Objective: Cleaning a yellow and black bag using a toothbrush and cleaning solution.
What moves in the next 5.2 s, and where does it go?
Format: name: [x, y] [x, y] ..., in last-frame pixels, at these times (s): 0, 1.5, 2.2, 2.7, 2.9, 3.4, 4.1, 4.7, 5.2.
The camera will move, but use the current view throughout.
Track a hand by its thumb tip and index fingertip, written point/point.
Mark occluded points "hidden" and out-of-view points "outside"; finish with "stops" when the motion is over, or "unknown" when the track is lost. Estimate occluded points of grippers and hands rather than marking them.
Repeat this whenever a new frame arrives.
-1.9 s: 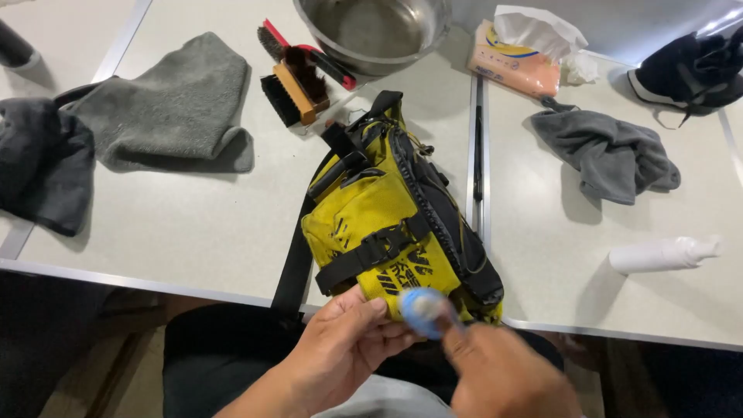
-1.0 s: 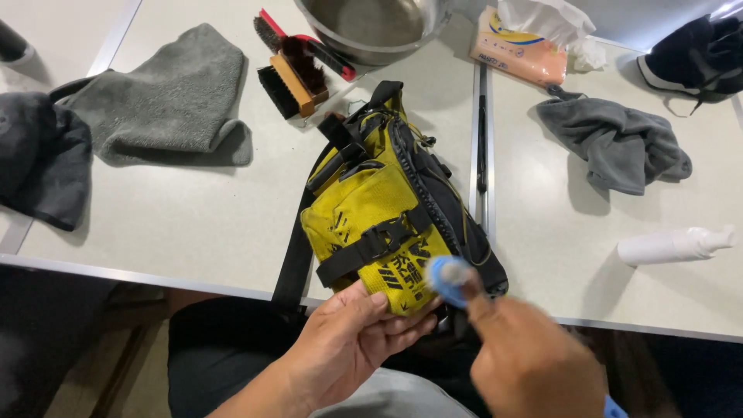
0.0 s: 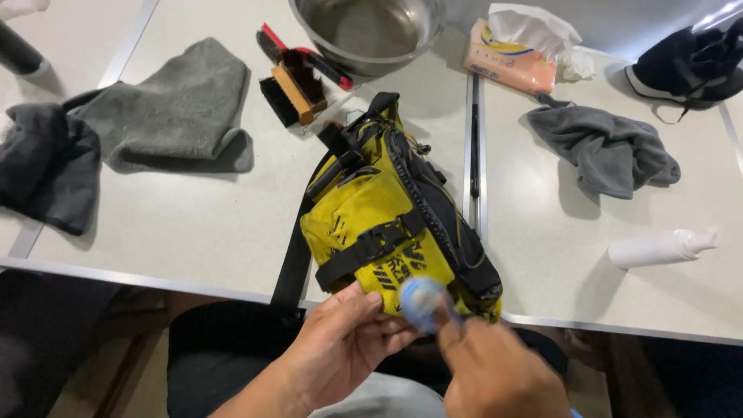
yellow and black bag: [395, 216] [390, 219] [387, 221] [386, 220] [386, 218] [390, 216] [381, 218] [377, 214] [388, 218]
blue long-handled brush: [425, 305] [418, 301] [420, 296] [439, 277] [435, 281] [449, 321] [421, 286] [428, 282] [493, 222]
left hand: [378, 295]/[391, 294] [375, 297]/[380, 301] [374, 300]/[385, 300] [374, 299]/[405, 275] [374, 300]/[402, 279] [380, 294]/[401, 278] [369, 279]/[398, 284] [371, 283]/[408, 277] [384, 292]/[414, 279]
right hand: [471, 346]/[441, 314] [473, 345]/[435, 298] [477, 334]/[445, 317] [488, 325]/[450, 265] [488, 333]/[456, 301] [470, 358]/[461, 344] [456, 286]/[422, 268] [455, 289]/[444, 277] [523, 214]/[500, 209]

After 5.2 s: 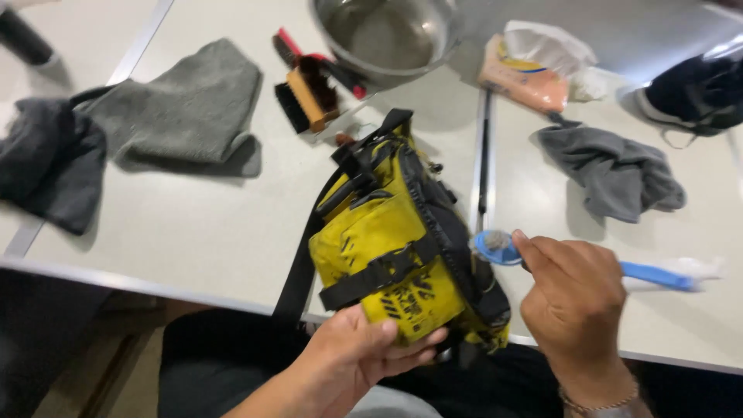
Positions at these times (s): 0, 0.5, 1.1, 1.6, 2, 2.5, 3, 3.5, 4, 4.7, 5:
yellow and black bag: [402, 242] [409, 245] [413, 249] [418, 251] [412, 249] [403, 250] [403, 250] [403, 250] [400, 256] [440, 250] [419, 242]
blue long-handled brush: [506, 250] [545, 205] [542, 199] [542, 198] [544, 197] [543, 197] [592, 292] [543, 192] [546, 196] [554, 200] [522, 287]
left hand: [396, 317]/[423, 301] [388, 330]/[389, 314] [305, 246]/[319, 233] [356, 240]/[334, 240] [338, 223]/[343, 210] unknown
right hand: [537, 244]/[514, 238] [549, 221]/[547, 202] [543, 218]/[544, 197] [543, 218]/[546, 199] [549, 217]/[550, 202] [548, 214]/[548, 199] [543, 209]/[543, 190] [545, 215]/[548, 200] [544, 214]/[549, 200] [551, 220]/[553, 206] [474, 313]/[491, 290]

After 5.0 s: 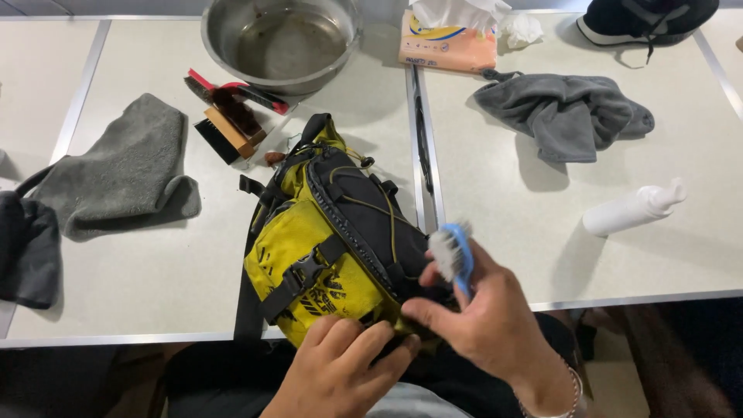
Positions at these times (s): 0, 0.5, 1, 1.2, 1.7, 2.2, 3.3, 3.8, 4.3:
yellow and black bag: [339, 238] [338, 242] [332, 243] [328, 242] [324, 231] [315, 234] [320, 240] [316, 242] [317, 252]
blue long-handled brush: [456, 260] [442, 274] [431, 274] [424, 283] [410, 286] [371, 288] [367, 278] [375, 271] [361, 309]
left hand: [396, 353]/[411, 344] [376, 355]/[374, 368] [384, 344]/[367, 359] [370, 343]/[351, 364] [324, 321]/[343, 307] [352, 328]/[331, 355] [325, 330]/[333, 340] [345, 343]/[344, 349] [312, 345]/[306, 355]
right hand: [409, 297]/[427, 270] [415, 300]/[419, 307] [398, 307]/[406, 316] [389, 322]/[398, 317] [396, 318]/[396, 304] [356, 306]/[368, 317] [352, 301]/[359, 308] [358, 297]/[356, 299] [341, 328]/[356, 342]

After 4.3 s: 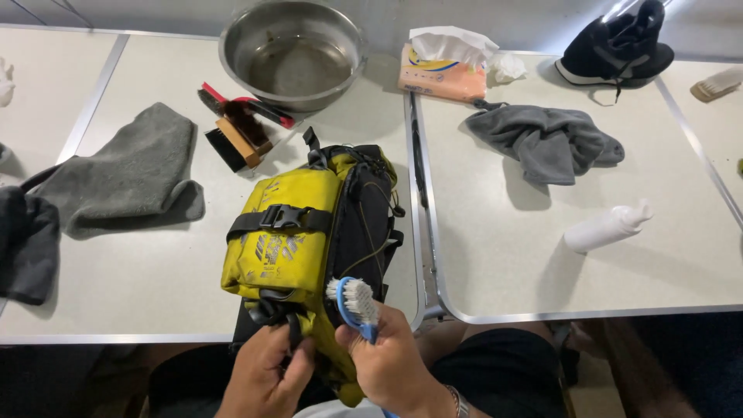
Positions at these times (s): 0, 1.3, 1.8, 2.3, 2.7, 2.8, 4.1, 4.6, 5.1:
yellow and black bag: [316, 253] [308, 249] [286, 264] [297, 260] [298, 252] [305, 241] [330, 250] [347, 251] [351, 245]
blue long-handled brush: [356, 308] [321, 241] [279, 271] [270, 299] [270, 279] [266, 330] [303, 308] [495, 197] [499, 227]
left hand: [308, 342]/[301, 353] [268, 284]/[260, 308] [257, 285]/[248, 311] [257, 285]/[242, 310] [259, 276]/[252, 301] [263, 274]/[255, 300] [267, 302]/[256, 324] [253, 285]/[263, 298] [267, 270]/[263, 293]
right hand: [336, 327]/[350, 339] [324, 250]/[303, 224] [263, 277]/[251, 285] [251, 277]/[248, 278] [249, 268]/[247, 265] [241, 303]/[243, 297] [337, 315]/[288, 289] [494, 221]/[494, 198] [574, 223]/[616, 236]

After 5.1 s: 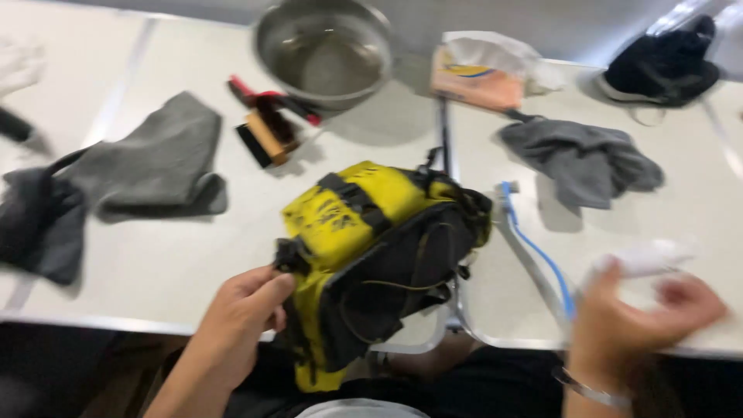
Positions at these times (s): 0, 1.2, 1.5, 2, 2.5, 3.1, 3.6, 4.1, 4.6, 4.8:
yellow and black bag: [377, 261] [335, 267] [337, 265] [348, 264] [363, 272] [369, 268] [350, 271] [336, 271] [322, 287] [339, 285]
blue long-handled brush: [529, 244] [529, 244] [529, 244] [529, 244] [529, 244] [529, 244] [521, 220] [372, 307] [365, 321] [397, 326]
white foam pump bottle: [644, 258] [355, 350] [339, 355] [342, 358] [428, 330] [629, 256] [582, 269] stops
left hand: [291, 281]/[286, 305] [293, 319]/[295, 331] [296, 326]/[298, 338] [304, 328]/[303, 339] [295, 326]/[291, 337] [311, 342]/[301, 339] [305, 340]/[289, 347] [300, 344]/[282, 351] [292, 353]/[284, 361] [306, 356]/[295, 364]
right hand: [608, 255]/[654, 274] [360, 377]/[337, 301] [345, 381]/[323, 306] [344, 383]/[335, 312] [413, 353]/[452, 262] [599, 257]/[676, 251] [515, 260]/[524, 241] [416, 376]/[384, 310] [399, 363]/[383, 341] [399, 334]/[452, 372]

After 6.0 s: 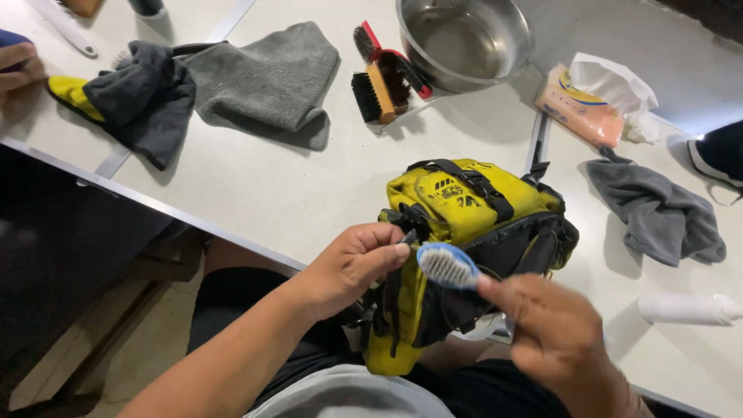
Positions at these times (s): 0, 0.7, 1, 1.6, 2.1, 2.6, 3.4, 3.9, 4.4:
blue long-handled brush: [453, 269] [433, 282] [437, 266] [443, 240] [446, 235] [427, 264] [470, 246] [438, 235] [456, 236]
left hand: [409, 249]/[392, 266] [406, 233]/[383, 249] [406, 230]/[383, 245] [403, 223]/[381, 236] [400, 223]/[382, 236] [399, 220]/[379, 231] [393, 236]/[377, 251] [391, 232]/[380, 247] [396, 218]/[384, 235]
right hand: [514, 326]/[475, 293] [499, 304]/[451, 290] [505, 296]/[465, 268] [509, 282]/[467, 260] [497, 289]/[463, 253] [496, 300]/[452, 270] [555, 304]/[494, 245] [526, 293]/[480, 244] [511, 290]/[477, 259]

